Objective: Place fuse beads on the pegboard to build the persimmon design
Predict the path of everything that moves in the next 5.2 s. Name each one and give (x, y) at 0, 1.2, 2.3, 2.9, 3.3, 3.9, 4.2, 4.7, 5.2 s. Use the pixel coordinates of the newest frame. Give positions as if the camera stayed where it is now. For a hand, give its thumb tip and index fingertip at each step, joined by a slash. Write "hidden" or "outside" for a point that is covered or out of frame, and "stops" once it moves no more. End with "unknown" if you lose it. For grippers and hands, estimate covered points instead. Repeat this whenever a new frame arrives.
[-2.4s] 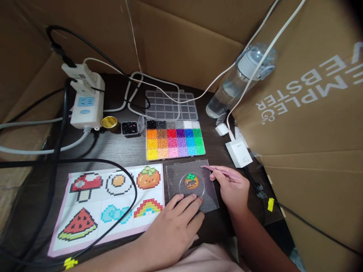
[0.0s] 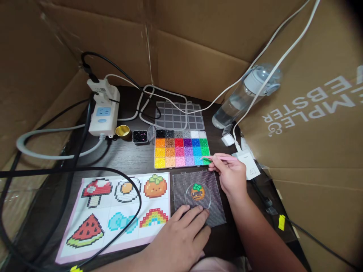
pink tweezers: (221, 159) (221, 160) (199, 159) (190, 153) (190, 154) (192, 154) (195, 152) (190, 155) (188, 156)
right hand: (212, 156)/(214, 155) (213, 159)/(213, 156) (191, 158)/(186, 156) (182, 153)/(178, 151) (182, 154)/(179, 152) (182, 153)/(180, 151) (185, 151)/(182, 148) (181, 155)/(178, 154) (178, 155)/(175, 154)

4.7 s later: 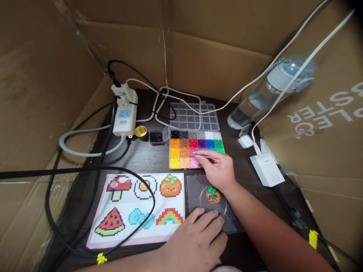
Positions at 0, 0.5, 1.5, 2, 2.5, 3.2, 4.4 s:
pink tweezers: (205, 156) (203, 157) (203, 156) (203, 156) (202, 156) (244, 189) (244, 209)
right hand: (196, 156)/(192, 154) (193, 156)/(190, 154) (193, 156)/(190, 154) (193, 156)/(191, 155) (193, 155)/(190, 154) (236, 186)/(233, 181) (235, 206)/(230, 201)

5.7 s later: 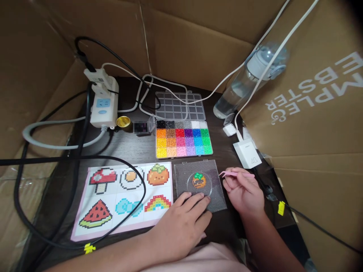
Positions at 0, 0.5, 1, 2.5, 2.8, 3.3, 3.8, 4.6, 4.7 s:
pink tweezers: (237, 175) (191, 141) (190, 145) (187, 145) (188, 145) (187, 144) (188, 144) (230, 186) (226, 188)
left hand: (208, 235)/(211, 216) (208, 233)/(208, 215) (209, 224)/(209, 215) (212, 235)/(209, 217) (211, 234)/(209, 216) (212, 232)/(209, 216) (213, 235)/(209, 216) (208, 231)/(211, 215) (208, 232)/(212, 214)
right hand: (238, 173)/(235, 171) (182, 142)/(177, 141) (180, 144)/(177, 143) (178, 145)/(175, 145) (179, 144)/(176, 143) (179, 144)/(175, 142) (179, 145)/(175, 142) (221, 185)/(217, 181) (219, 188)/(215, 184)

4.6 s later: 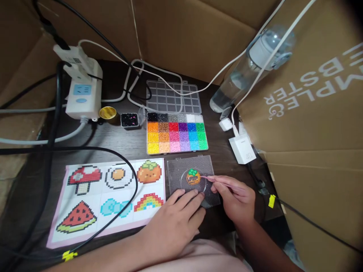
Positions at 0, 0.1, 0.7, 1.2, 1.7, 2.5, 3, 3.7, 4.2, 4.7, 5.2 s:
pink tweezers: (225, 183) (220, 186) (220, 187) (220, 187) (221, 186) (239, 171) (240, 171) (227, 158) (185, 142) stops
left hand: (201, 229)/(204, 212) (201, 229)/(205, 211) (201, 229)/(205, 211) (201, 229)/(205, 212) (201, 230)/(205, 213) (201, 231)/(204, 213) (202, 235)/(202, 215) (203, 232)/(200, 213) (203, 224)/(200, 213) (201, 216)/(200, 213) (202, 220)/(201, 213)
right hand: (215, 182)/(211, 178) (213, 185)/(209, 181) (213, 186)/(208, 183) (212, 186)/(207, 182) (213, 185)/(210, 181) (244, 169)/(241, 170) (243, 172)/(243, 171) (222, 157)/(220, 154) (174, 141)/(170, 140) stops

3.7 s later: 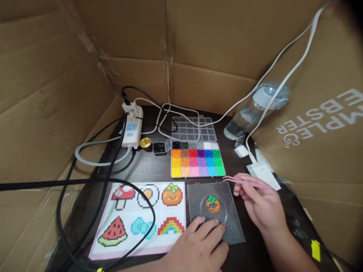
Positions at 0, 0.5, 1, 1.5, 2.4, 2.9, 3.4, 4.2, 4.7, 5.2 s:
pink tweezers: (247, 183) (206, 165) (206, 164) (205, 164) (221, 166) (239, 215) (239, 219) stops
left hand: (228, 270)/(224, 244) (228, 258)/(224, 244) (225, 247)/(223, 243) (227, 253)/(225, 244) (225, 251)/(226, 243) (227, 258)/(229, 242) stops
right hand: (242, 181)/(240, 178) (196, 164)/(193, 163) (196, 163)/(193, 161) (196, 163)/(193, 162) (211, 161)/(209, 160) (233, 215)/(229, 210) (230, 219)/(227, 214) stops

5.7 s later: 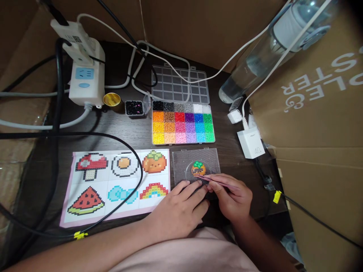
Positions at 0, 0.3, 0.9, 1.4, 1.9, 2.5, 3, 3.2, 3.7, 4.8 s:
pink tweezers: (218, 182) (218, 182) (218, 182) (219, 182) (220, 182) (220, 182) (221, 182) (221, 182) (223, 179) (233, 183)
left hand: (204, 216)/(208, 202) (205, 215)/(209, 202) (205, 216)/(208, 202) (204, 217)/(207, 203) (203, 215)/(205, 203) (203, 215)/(206, 203) (204, 217)/(206, 204) (204, 217)/(207, 203) (204, 219)/(206, 204) (225, 245)/(215, 231)
right hand: (211, 182)/(208, 178) (211, 181)/(208, 177) (211, 181)/(208, 177) (211, 182)/(209, 177) (210, 183)/(210, 177) (211, 182)/(211, 178) (213, 182)/(214, 177) (214, 181)/(213, 176) (216, 179)/(214, 174) (229, 186)/(223, 174)

